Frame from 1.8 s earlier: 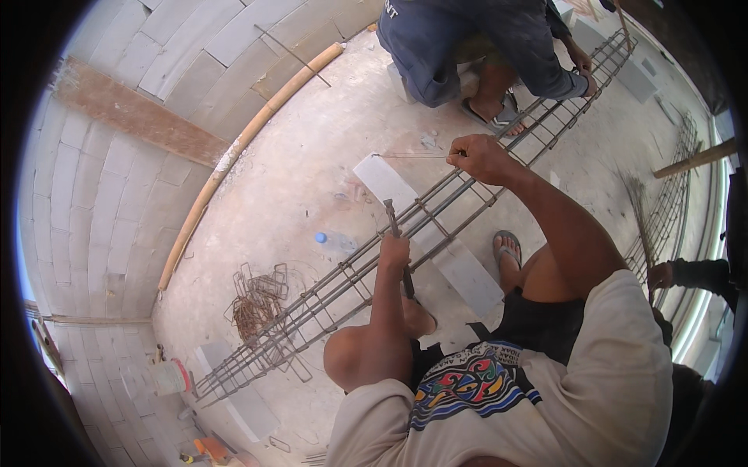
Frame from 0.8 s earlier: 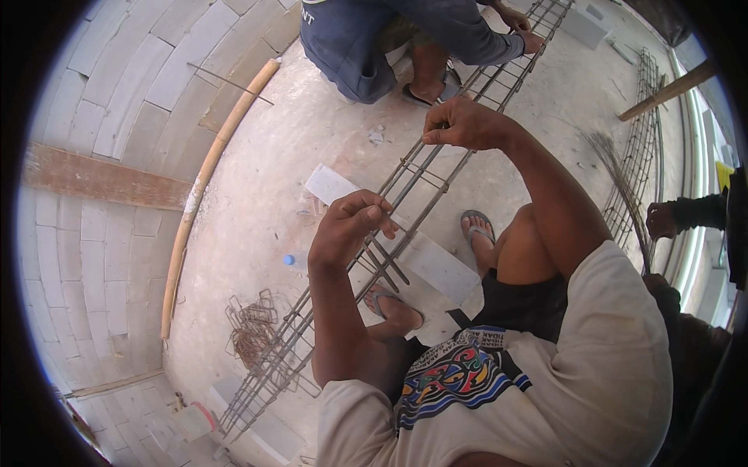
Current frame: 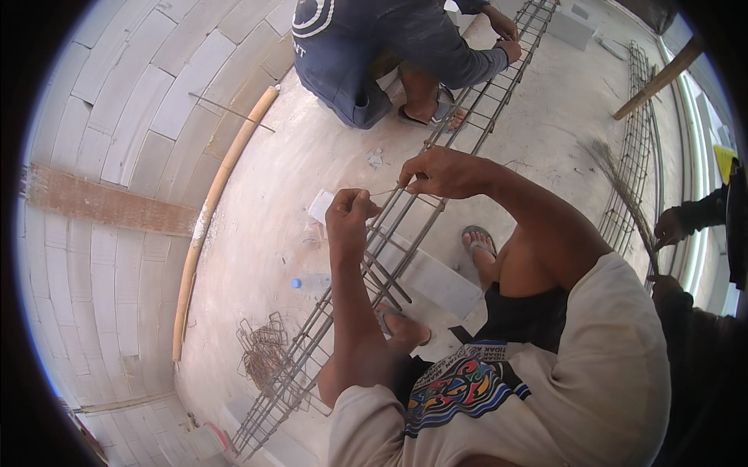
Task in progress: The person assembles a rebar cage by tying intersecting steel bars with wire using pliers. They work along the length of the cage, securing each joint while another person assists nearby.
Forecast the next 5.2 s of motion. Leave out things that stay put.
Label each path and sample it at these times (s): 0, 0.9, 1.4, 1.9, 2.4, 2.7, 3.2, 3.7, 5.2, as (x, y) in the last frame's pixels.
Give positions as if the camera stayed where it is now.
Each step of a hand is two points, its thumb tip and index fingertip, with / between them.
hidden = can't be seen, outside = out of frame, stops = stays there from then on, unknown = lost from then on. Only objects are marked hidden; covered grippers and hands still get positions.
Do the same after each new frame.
thin piece of tie wire: (386, 191) (466, 170) (468, 161) (468, 161) (472, 164) (471, 163) (471, 161) (470, 165) (467, 167)
left hand: (362, 192)/(365, 195) (451, 174)/(444, 170) (462, 156)/(460, 158) (464, 154)/(464, 158) (472, 180)/(474, 172) (469, 169)/(469, 165) (468, 163)/(469, 163) (468, 185)/(469, 177) (457, 172)/(462, 176)
right hand: (414, 189)/(412, 184) (489, 182)/(482, 177) (474, 168)/(472, 173) (473, 167)/(472, 175) (476, 166)/(476, 174) (478, 169)/(476, 173) (477, 169)/(476, 173) (476, 168)/(477, 171) (470, 172)/(471, 174)

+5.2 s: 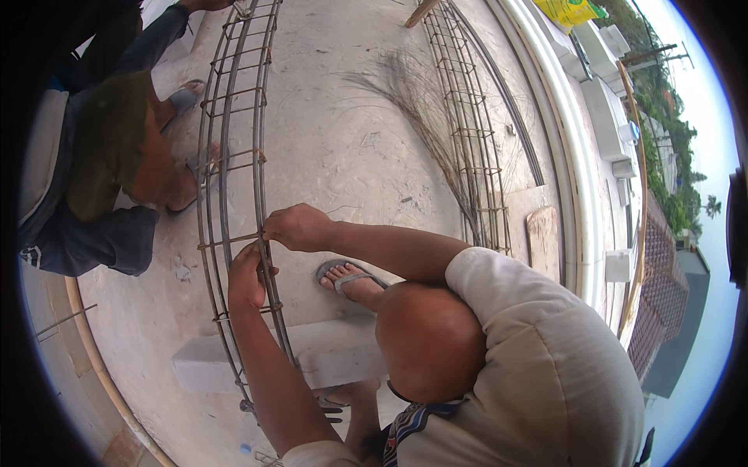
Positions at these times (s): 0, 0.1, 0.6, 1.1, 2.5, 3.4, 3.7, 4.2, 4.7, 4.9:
dark steel pincer pliers: (320, 409) (320, 409) (320, 409) (320, 409) (320, 409) (265, 392) (277, 200) (307, 184) (298, 184) (296, 190)
thin piece of tie wire: (262, 238) (264, 237) (261, 237) (262, 241) (262, 246) (257, 290) (255, 309) (270, 231) stops
left hand: (257, 245)/(266, 243) (257, 244)/(267, 243) (250, 244)/(255, 238) (253, 246)/(261, 239) (250, 250)/(253, 244) outside (262, 372)/(256, 348) (288, 238)/(275, 227) (269, 236)/(273, 222) (273, 237)/(274, 223)
right hand: (270, 239)/(273, 236) (270, 239)/(274, 235) (267, 245)/(270, 232) (271, 249)/(270, 235) (288, 223)/(290, 214) (289, 391)/(289, 374) (309, 189)/(292, 184) (334, 171)/(290, 168) (328, 172)/(281, 172) (325, 176)/(279, 175)

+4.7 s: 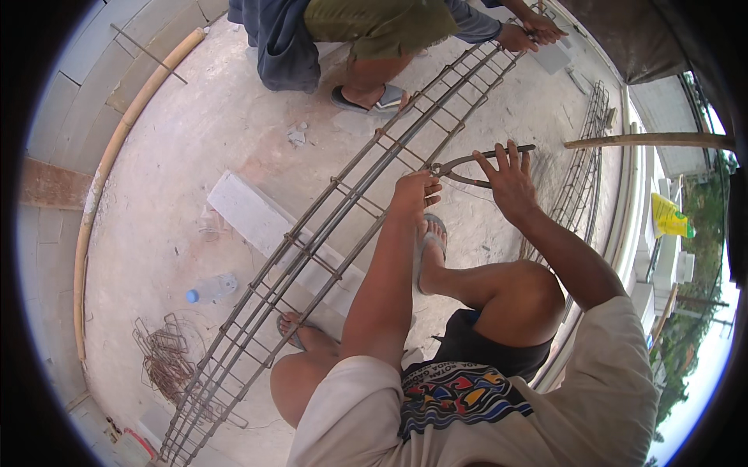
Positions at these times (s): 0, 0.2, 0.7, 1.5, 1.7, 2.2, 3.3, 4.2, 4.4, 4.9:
dark steel pincer pliers: (480, 167) (478, 168) (473, 191) (480, 193) (484, 201) (485, 194) (478, 193) (483, 195) (476, 215) (471, 201)
left hand: (429, 175)/(428, 172) (431, 178)/(429, 173) (439, 195)/(429, 166) (471, 185)/(474, 177) (479, 192)/(481, 187) (482, 192)/(486, 177) (478, 189)/(480, 183) (472, 188)/(480, 175) (446, 192)/(427, 176) (416, 180)/(420, 179)
right hand: (500, 178)/(480, 151) (499, 178)/(480, 151) (485, 203)/(492, 201) (507, 220)/(512, 217) (504, 222)/(499, 233) (503, 217)/(511, 217) (492, 208)/(495, 182) (511, 218)/(513, 208) (494, 234)/(488, 247) (504, 240)/(488, 235)

